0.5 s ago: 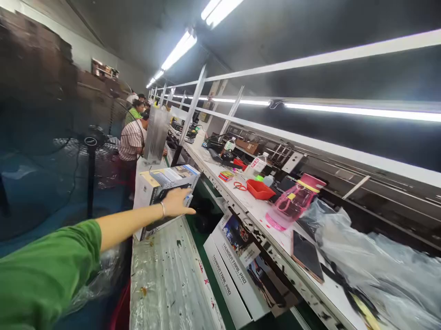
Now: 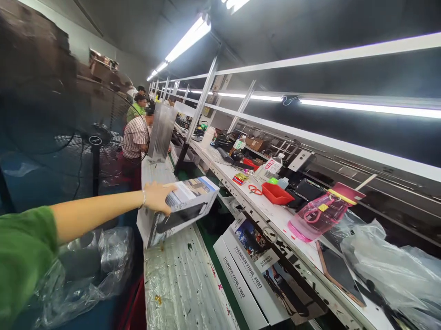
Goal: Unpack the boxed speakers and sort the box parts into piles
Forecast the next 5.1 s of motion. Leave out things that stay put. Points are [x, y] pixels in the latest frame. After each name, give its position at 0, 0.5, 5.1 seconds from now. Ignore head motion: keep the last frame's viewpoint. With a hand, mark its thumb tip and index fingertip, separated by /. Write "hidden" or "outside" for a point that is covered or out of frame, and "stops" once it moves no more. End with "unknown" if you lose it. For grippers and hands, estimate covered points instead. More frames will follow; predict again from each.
white speaker box lid: [183, 218] outside outside
left hand: [168, 215]/[177, 188] [178, 313]/[193, 298] outside

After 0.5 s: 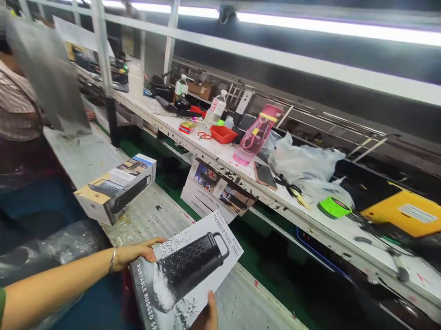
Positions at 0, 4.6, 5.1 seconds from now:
white speaker box lid: [187, 270] [239, 308] outside
left hand: [152, 260]/[167, 243] [200, 295]/[213, 282] unknown

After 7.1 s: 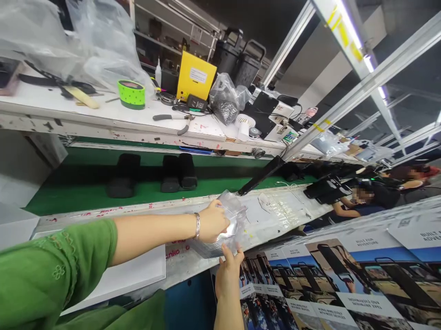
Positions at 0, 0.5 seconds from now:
clear plastic insert tray: [226, 223] [131, 260]
left hand: [225, 229]/[220, 231] [87, 233]/[113, 235]

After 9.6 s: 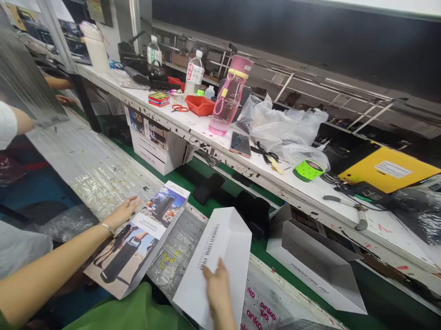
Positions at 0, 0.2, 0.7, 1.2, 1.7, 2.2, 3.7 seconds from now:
white speaker box lid: [215, 268] [234, 274] [219, 266] [192, 257] [200, 261] stops
photo-printed speaker box base: [140, 238] [141, 237] [147, 225] [160, 230] [226, 238] stops
left hand: [143, 197]/[139, 197] [168, 225]/[161, 197] [166, 212]/[162, 191] [193, 217]/[187, 198] outside outside [310, 286]/[305, 292]
right hand: [208, 266]/[212, 253] [271, 295]/[268, 282] [214, 271]/[224, 254] [205, 298]/[211, 291] outside outside outside

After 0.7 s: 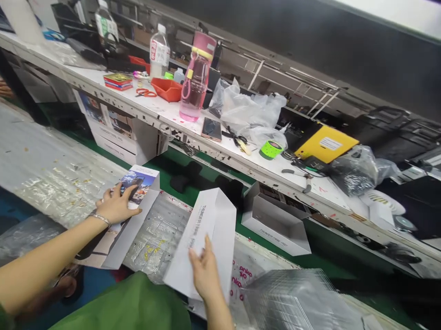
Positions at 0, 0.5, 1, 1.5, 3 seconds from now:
white speaker box lid: [203, 246] [178, 244] [186, 246] stops
photo-printed speaker box base: [121, 220] [135, 221] [200, 217] stops
clear plastic insert tray: hidden [308, 311] [323, 322] [317, 317] [258, 288]
left hand: [142, 204]/[135, 185] [172, 205]/[164, 188] outside [307, 327]/outside [267, 239]/[265, 245]
right hand: [195, 248]/[205, 233] [191, 274]/[196, 267] outside outside [275, 297]/[269, 275]

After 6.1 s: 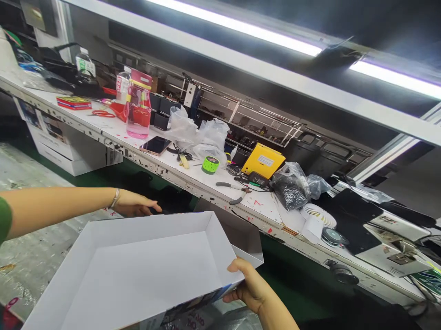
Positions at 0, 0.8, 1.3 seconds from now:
photo-printed speaker box base: [141, 270] [229, 229] [231, 228]
right hand: [231, 269]/[218, 255] [270, 238]/[268, 236] [271, 236]/[263, 237]

